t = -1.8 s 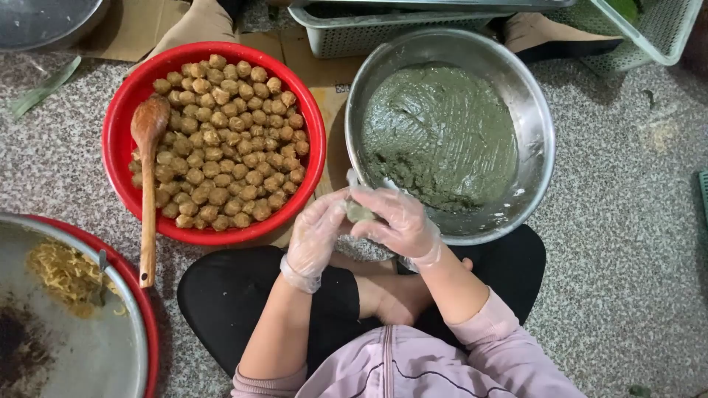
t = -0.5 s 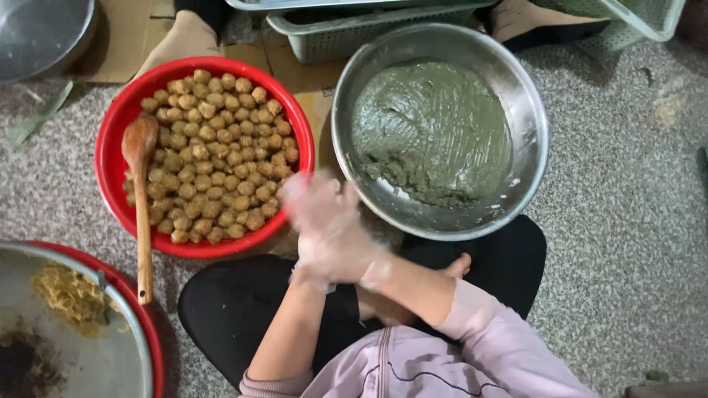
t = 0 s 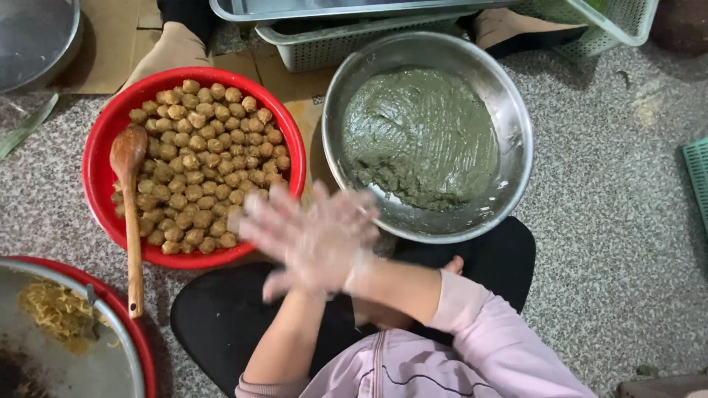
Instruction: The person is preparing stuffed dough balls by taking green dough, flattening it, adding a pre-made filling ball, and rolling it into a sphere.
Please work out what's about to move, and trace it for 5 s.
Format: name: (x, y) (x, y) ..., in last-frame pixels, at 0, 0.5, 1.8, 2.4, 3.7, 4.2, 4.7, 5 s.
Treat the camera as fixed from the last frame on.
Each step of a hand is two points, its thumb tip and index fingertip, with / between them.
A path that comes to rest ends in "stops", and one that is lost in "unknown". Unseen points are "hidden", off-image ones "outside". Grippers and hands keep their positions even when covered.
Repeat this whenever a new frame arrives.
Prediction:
green dough ball: hidden hidden (356, 211) (417, 119) hidden hidden hidden hidden
green dough ball: hidden hidden hidden hidden (372, 174) (351, 223) (348, 215) hidden
left hand: (333, 207)/(352, 188) (302, 199)/(317, 195) (316, 200)/(343, 178) (293, 191)/(328, 189) (313, 193)/(324, 188) (340, 205)/(356, 206) (336, 199)/(356, 199) (329, 198)/(350, 182)
right hand: (267, 285)/(244, 214) (278, 221)/(274, 167) (368, 192)/(348, 195) (426, 97)/(427, 104) (377, 178)/(374, 169) (347, 237)/(340, 207) (384, 197)/(379, 175) (329, 215)/(329, 167)

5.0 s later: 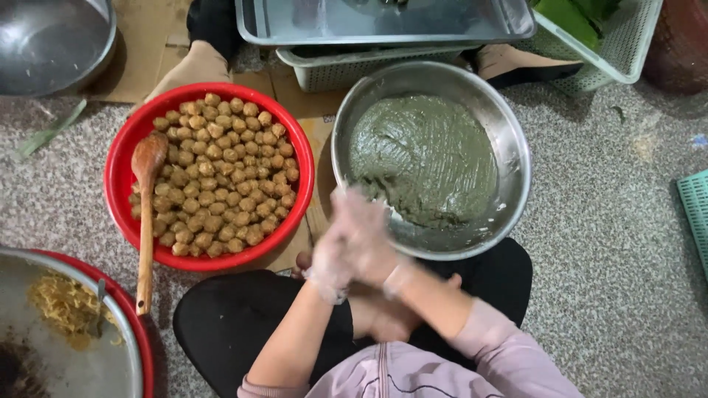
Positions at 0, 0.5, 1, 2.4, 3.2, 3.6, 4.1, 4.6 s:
green dough ball: hidden hidden hidden (183, 213) (291, 213) (307, 212) (314, 213) (324, 215)
left hand: (336, 208)/(357, 194) (271, 204)/(310, 177) (343, 221)/(345, 210) (178, 204)/(179, 196) (306, 214)/(298, 188) (314, 223)/(299, 181) (313, 216)/(312, 193) (323, 228)/(315, 200)
right hand: (336, 223)/(339, 178) (288, 286)/(281, 231) (330, 215)/(350, 170) (263, 235)/(256, 220) (297, 214)/(289, 190) (312, 215)/(300, 202) (320, 229)/(310, 199) (327, 223)/(322, 198)

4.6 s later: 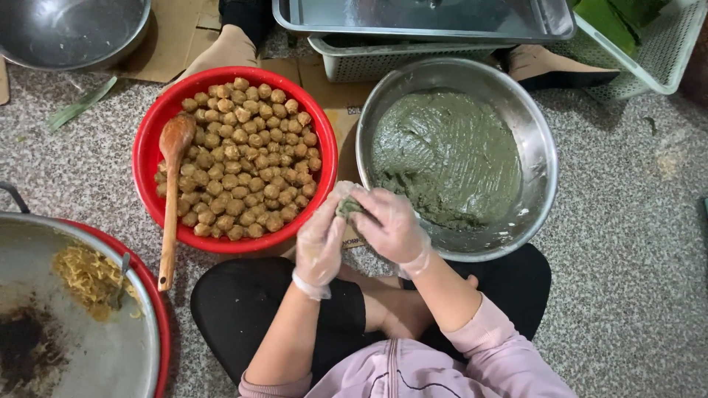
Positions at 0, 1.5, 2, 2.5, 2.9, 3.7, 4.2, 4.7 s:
green dough ball: (348, 207) (358, 219) (343, 209) (349, 231) (348, 229) (348, 226) (345, 224) (343, 219)
left hand: (346, 220)/(341, 191) (369, 227)/(360, 196) (354, 214)/(341, 192) (332, 221)/(356, 213) (344, 221)/(363, 227) (334, 200)/(359, 212) (334, 210)/(351, 204) (334, 196)/(346, 204)
right hand: (350, 215)/(348, 190) (367, 212)/(363, 202) (402, 182)/(393, 188) (345, 230)/(349, 219) (342, 247)/(345, 207) (345, 245)/(345, 200) (348, 234)/(347, 216) (406, 189)/(408, 185)

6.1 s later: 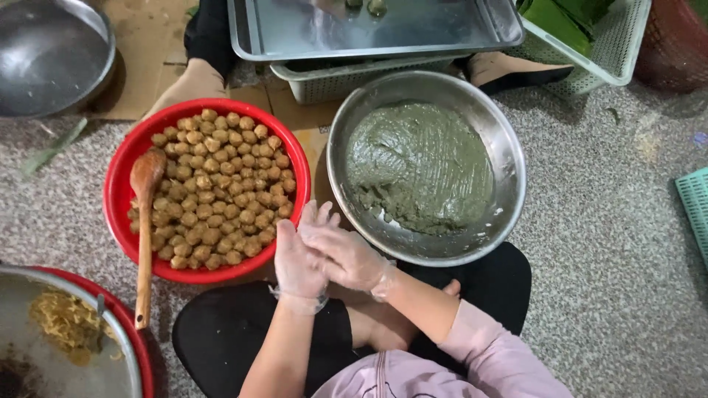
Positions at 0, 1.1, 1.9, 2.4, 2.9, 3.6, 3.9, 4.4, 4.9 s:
green dough ball: hidden hidden (364, 206) (400, 205) (395, 201) (392, 224) (382, 215) hidden hidden
left hand: (284, 222)/(319, 204) (283, 217)/(310, 203) (307, 223)/(322, 212) (343, 220)/(349, 216) (385, 194)/(387, 203) (387, 221)/(396, 214) (377, 205)/(386, 194) (359, 220)/(379, 193) (367, 258)/(372, 244)
right hand: (313, 264)/(301, 235) (382, 191)/(379, 196) (371, 214)/(365, 198) (403, 211)/(394, 200) (395, 218)/(390, 191) (376, 234)/(382, 224) (402, 205)/(406, 178) (352, 233)/(361, 171) (345, 242)/(363, 171)

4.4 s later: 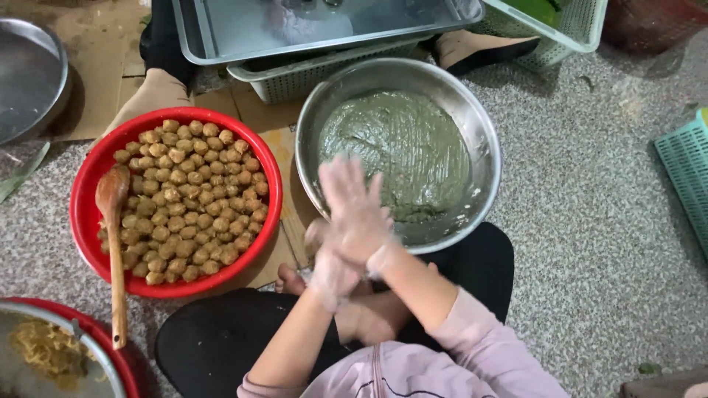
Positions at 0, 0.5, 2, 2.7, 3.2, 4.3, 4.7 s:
green dough ball: hidden hidden (140, 265) (172, 242) (233, 227) (282, 248) (283, 246)
brown filling ball: hidden hidden hidden (217, 209) (233, 229) (280, 242) hidden
left hand: (325, 218)/(346, 189) (343, 255)/(346, 241) (124, 262)/(117, 248) (162, 243)/(162, 232) (247, 239)/(229, 208) (295, 254)/(283, 227) (287, 250)/(281, 225)
right hand: (319, 231)/(325, 168) (312, 241)/(324, 169) (262, 176)/(257, 167) (212, 227)/(213, 209) (237, 238)/(229, 218) (280, 277)/(271, 224) (276, 261)/(266, 238)

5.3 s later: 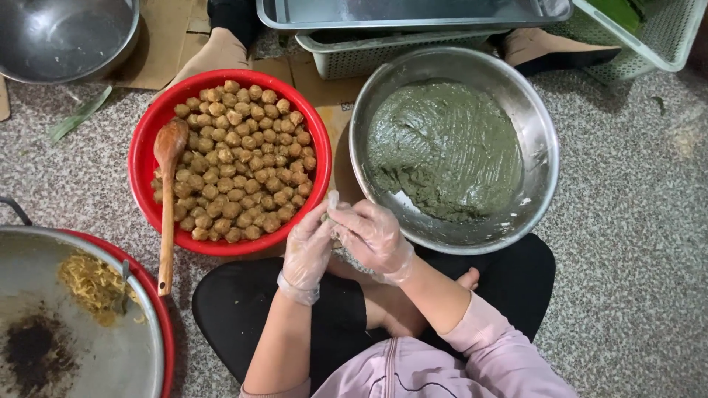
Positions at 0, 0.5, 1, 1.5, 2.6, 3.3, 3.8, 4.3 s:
green dough ball: (331, 222) (336, 216) (325, 215) (337, 233) (362, 246) (368, 229) (359, 230) (355, 225)
left hand: (333, 222)/(332, 199) (332, 216)/(328, 197) (308, 201)/(332, 196) (329, 207)/(337, 209) (354, 218)/(366, 224) (357, 224)/(359, 223) (348, 214)/(355, 225) (347, 225)/(352, 211)
right hand: (335, 235)/(328, 211) (327, 233)/(329, 208) (385, 183)/(384, 185) (335, 225)/(331, 213) (357, 253)/(351, 208) (356, 246)/(355, 207) (355, 251)/(353, 208) (363, 231)/(360, 215)

